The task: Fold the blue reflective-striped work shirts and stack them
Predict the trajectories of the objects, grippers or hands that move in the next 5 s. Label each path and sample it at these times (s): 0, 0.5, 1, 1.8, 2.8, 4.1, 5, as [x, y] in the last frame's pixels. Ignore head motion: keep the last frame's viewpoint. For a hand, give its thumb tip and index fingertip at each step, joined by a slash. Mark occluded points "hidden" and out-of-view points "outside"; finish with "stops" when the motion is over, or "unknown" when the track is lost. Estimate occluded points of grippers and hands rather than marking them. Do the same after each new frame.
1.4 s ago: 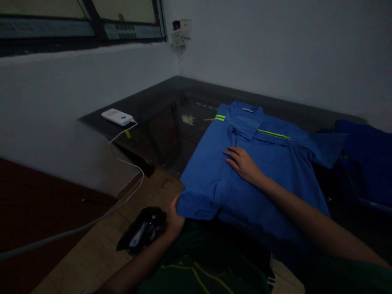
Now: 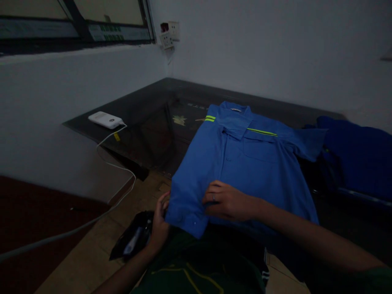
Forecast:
blue work shirt with reflective stripes: [242, 169] [242, 159] [235, 158] [234, 161] stops
left hand: [178, 207]/[170, 193] [180, 204]/[192, 199] [217, 117]/[221, 112] [218, 129]/[224, 127] [222, 128]/[224, 128] [227, 131]/[227, 123] [227, 131]/[228, 125]
right hand: [209, 215]/[206, 215] [221, 165]/[217, 165] [227, 132]/[224, 129] [226, 129]/[224, 128] [228, 135]/[227, 133] [233, 139]/[232, 137] [237, 138]/[235, 139]

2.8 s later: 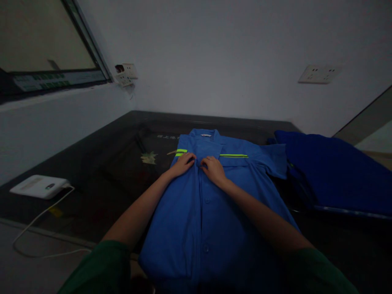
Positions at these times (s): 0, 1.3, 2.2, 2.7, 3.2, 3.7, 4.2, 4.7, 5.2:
left hand: [194, 161]/[196, 161] [200, 163]/[199, 153] [200, 163]/[200, 154] [199, 161]/[198, 153] [199, 162]/[199, 154] [196, 143]/[193, 136] [194, 142]/[186, 133] [192, 141]/[187, 137] [197, 141]/[188, 135]
right hand: [202, 168]/[201, 166] [208, 172]/[206, 170] [211, 171]/[210, 172] [202, 171]/[201, 169] [204, 165]/[200, 164] [207, 154]/[210, 147] [194, 160]/[194, 157] [194, 163]/[193, 161] [196, 162]/[198, 161]

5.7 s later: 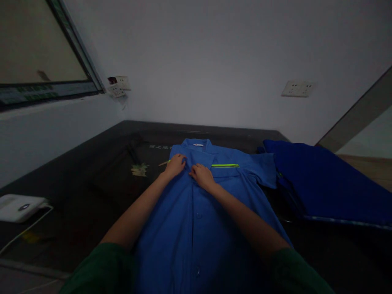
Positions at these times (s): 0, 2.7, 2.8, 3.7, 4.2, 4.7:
blue work shirt with reflective stripes: [207, 208] [216, 224] [216, 222] [194, 224] [192, 226] [194, 219]
left hand: [184, 161]/[186, 158] [262, 171]/[262, 169] [255, 160]/[255, 159] [185, 163]/[190, 154] [182, 182]/[184, 174] outside

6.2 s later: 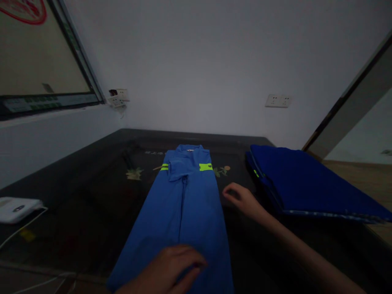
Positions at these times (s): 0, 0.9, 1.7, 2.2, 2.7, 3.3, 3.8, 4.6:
blue work shirt with reflective stripes: [185, 208] [183, 194] [187, 200] [186, 196] [184, 194] [183, 200] stops
left hand: [198, 275]/[209, 273] [223, 232]/[231, 217] [201, 195]/[207, 187] [187, 174]/[189, 174] [179, 177]/[184, 175] [180, 179]/[184, 180] [181, 187]/[187, 186] [179, 179]/[183, 175]
right hand: [225, 194]/[223, 195] [207, 156]/[208, 152] [204, 150]/[205, 151] [206, 147]/[207, 148] [196, 161]/[190, 163] [194, 174]/[190, 177] [189, 176]/[185, 176] [188, 176]/[185, 168]

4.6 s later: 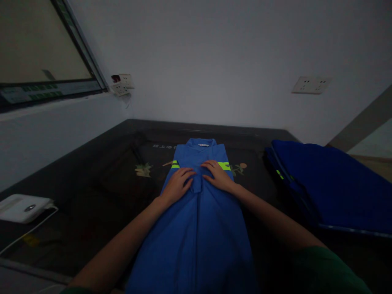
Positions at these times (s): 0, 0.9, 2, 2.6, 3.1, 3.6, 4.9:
blue work shirt with reflective stripes: [198, 203] [198, 202] [199, 199] [199, 205] [196, 240] [198, 226] outside
left hand: [193, 180]/[197, 175] [198, 191]/[200, 178] [204, 195]/[208, 184] [203, 201]/[207, 184] [192, 227]/[196, 206] outside outside
right hand: [203, 176]/[199, 167] [203, 180]/[203, 177] [213, 154]/[216, 149] [215, 156]/[214, 150] outside/[258, 292] outside outside

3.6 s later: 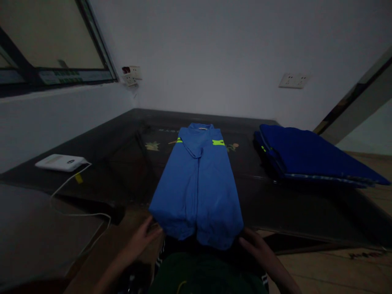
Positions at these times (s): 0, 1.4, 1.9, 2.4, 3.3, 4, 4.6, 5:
blue work shirt with reflective stripes: [198, 176] [206, 187] [212, 191] [235, 159] [209, 159] [208, 175] [207, 178] [207, 179]
left hand: [164, 227]/[164, 218] [153, 242]/[165, 236] [175, 230]/[165, 240] [190, 114]/[191, 114] [189, 158]/[197, 157] [200, 134]/[202, 133] [204, 135]/[203, 140] [205, 137]/[203, 140]
right hand: [237, 235]/[234, 227] [276, 234]/[270, 230] [298, 232]/[291, 234] unknown

